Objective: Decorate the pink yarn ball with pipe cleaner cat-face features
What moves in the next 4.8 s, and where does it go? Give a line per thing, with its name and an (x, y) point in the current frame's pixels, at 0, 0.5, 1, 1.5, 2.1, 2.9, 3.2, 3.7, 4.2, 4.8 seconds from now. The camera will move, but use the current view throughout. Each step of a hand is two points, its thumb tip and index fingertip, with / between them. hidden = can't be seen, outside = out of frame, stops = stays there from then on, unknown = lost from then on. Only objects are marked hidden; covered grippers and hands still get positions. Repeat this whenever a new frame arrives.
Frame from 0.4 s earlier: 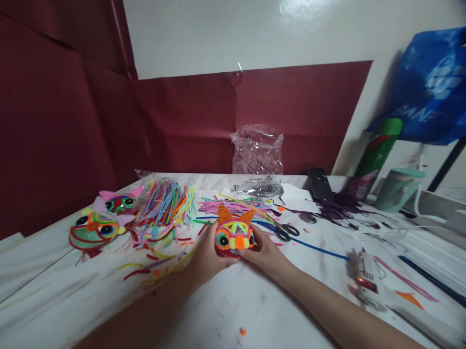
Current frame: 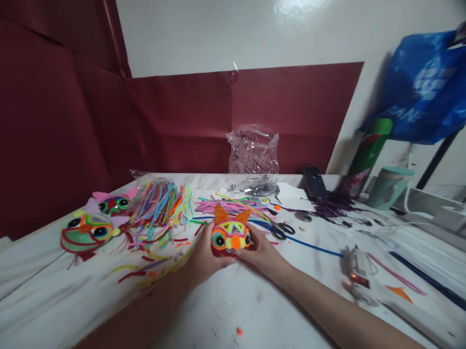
pink yarn ball cat head with orange ears: (230, 237) (231, 238) (232, 239) (231, 239) (237, 243) (237, 244) (231, 245) (230, 239) stops
left hand: (233, 259)/(218, 222) (234, 261)/(218, 223) (235, 260)/(217, 223) (238, 263)/(220, 225) (244, 276)/(225, 226) (240, 275)/(226, 228) (231, 261)/(223, 220) (231, 267)/(218, 215) (231, 247)/(220, 216) (230, 248)/(217, 224)
right hand: (236, 251)/(237, 225) (235, 251)/(238, 226) (236, 251)/(238, 227) (236, 250)/(237, 228) (235, 254)/(241, 231) (234, 256)/(243, 228) (227, 265)/(241, 223) (234, 264)/(245, 230) (226, 268)/(237, 224) (227, 264)/(237, 220)

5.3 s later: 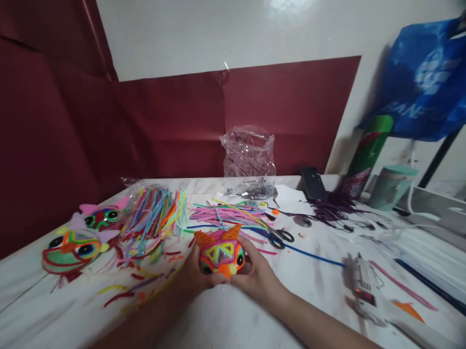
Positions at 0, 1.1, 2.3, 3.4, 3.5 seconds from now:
pink yarn ball cat head with orange ears: (221, 255) (223, 255) (220, 252) (229, 250) (227, 249)
right hand: (224, 278)/(232, 237) (231, 264)/(231, 238) (228, 271)/(229, 238) (231, 263)/(241, 235) (233, 262)/(241, 235)

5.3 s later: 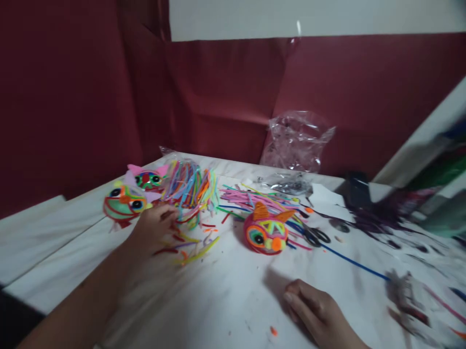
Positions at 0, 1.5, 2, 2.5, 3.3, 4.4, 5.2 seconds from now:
bunch of mostly pink pipe cleaners: (258, 201) (258, 201) (258, 201) (258, 201) (258, 201) (258, 201) (256, 190)
left hand: (182, 212)/(183, 215) (185, 226)/(189, 229) unknown

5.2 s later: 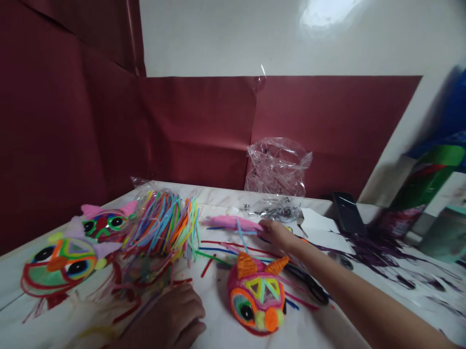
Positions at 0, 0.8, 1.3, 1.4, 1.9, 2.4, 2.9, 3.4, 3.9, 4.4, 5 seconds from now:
bunch of mostly pink pipe cleaners: (240, 225) (243, 234) (247, 238) stops
left hand: (202, 322)/(200, 330) (201, 326)/(200, 330) (182, 275)/(185, 282) (171, 266)/(177, 270) (146, 237)/(149, 243) (166, 273)/(176, 275) (170, 258)/(177, 255) (146, 251)/(156, 251) (123, 245)/(132, 242) (122, 259)/(120, 256) (118, 287)/(124, 275)
right hand: (255, 231)/(256, 229) (261, 236)/(254, 225) (272, 220)/(267, 217) (275, 223)/(271, 219) outside outside outside outside outside stops

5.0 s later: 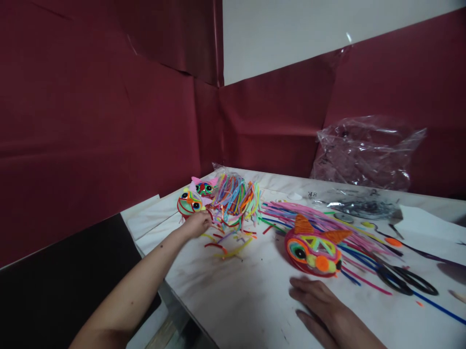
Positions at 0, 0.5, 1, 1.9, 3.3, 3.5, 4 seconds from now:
pale pink pipe cleaner: hidden (196, 206) (273, 260) (289, 275) (326, 282) (327, 273) (321, 275)
left hand: (214, 218)/(215, 215) (196, 193)/(194, 198) (273, 240)/(266, 241) (272, 256)/(264, 261) (287, 272)/(285, 253) (333, 285)/(331, 284) (325, 283)/(320, 290)
right hand: (298, 313)/(287, 296) (299, 313)/(287, 296) (303, 295)/(292, 298) (306, 287)/(328, 313) (337, 272)/(330, 277) (336, 273)/(329, 281) (333, 274)/(329, 283)

